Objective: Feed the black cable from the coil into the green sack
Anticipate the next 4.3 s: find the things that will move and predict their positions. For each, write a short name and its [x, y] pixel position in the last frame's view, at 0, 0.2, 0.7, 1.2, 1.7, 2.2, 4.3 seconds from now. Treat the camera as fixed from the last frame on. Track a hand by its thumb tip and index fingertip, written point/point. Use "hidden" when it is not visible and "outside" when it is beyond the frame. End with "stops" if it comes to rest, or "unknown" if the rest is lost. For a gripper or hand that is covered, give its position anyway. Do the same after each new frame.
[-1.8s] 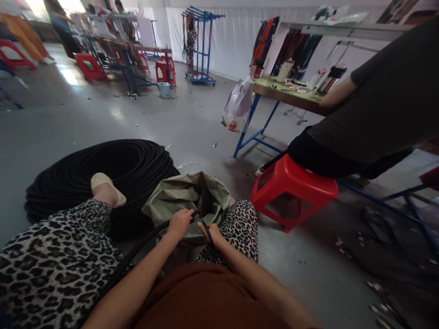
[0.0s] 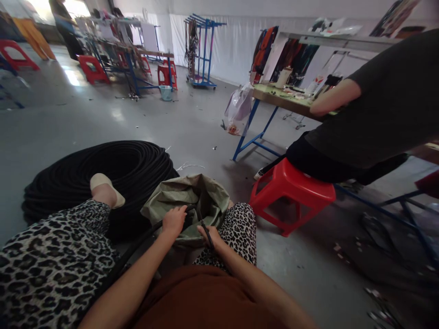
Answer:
left hand: [185, 214]/[186, 208] [185, 214]/[186, 209] [187, 218]/[189, 213] [188, 220]/[191, 215] [189, 221]/[192, 215] [190, 221]/[192, 216] [184, 217]/[187, 211]

